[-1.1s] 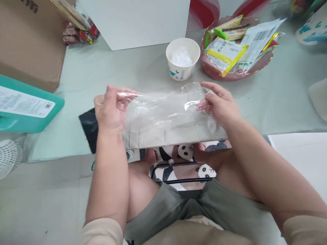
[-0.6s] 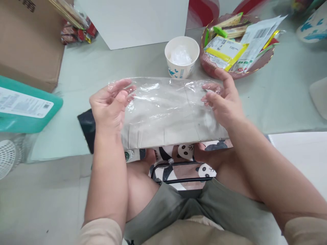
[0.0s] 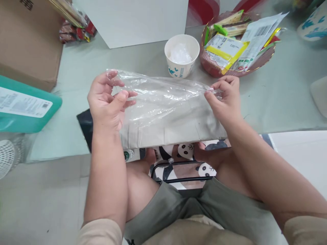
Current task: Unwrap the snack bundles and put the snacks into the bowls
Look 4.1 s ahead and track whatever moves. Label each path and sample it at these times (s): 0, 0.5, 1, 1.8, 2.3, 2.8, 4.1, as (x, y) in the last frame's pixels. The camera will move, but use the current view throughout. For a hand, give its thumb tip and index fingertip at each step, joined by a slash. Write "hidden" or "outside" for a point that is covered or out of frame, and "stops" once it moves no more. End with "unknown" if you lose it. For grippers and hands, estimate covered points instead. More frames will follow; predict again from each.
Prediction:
clear plastic wrap: (163, 97) (168, 99) (177, 127) (164, 128) (182, 104) (180, 101) (182, 115)
left hand: (131, 92)/(114, 75) (132, 90)/(115, 73) (159, 113)/(158, 96) (151, 98)/(142, 77) (179, 109)/(175, 106) (169, 103)/(162, 103) (167, 100)/(166, 99)
right hand: (205, 93)/(210, 94) (205, 89)/(212, 86) (204, 92)/(203, 92) (175, 150)/(167, 149) (180, 103)/(175, 101) (185, 98)/(182, 97) (197, 108)/(199, 102)

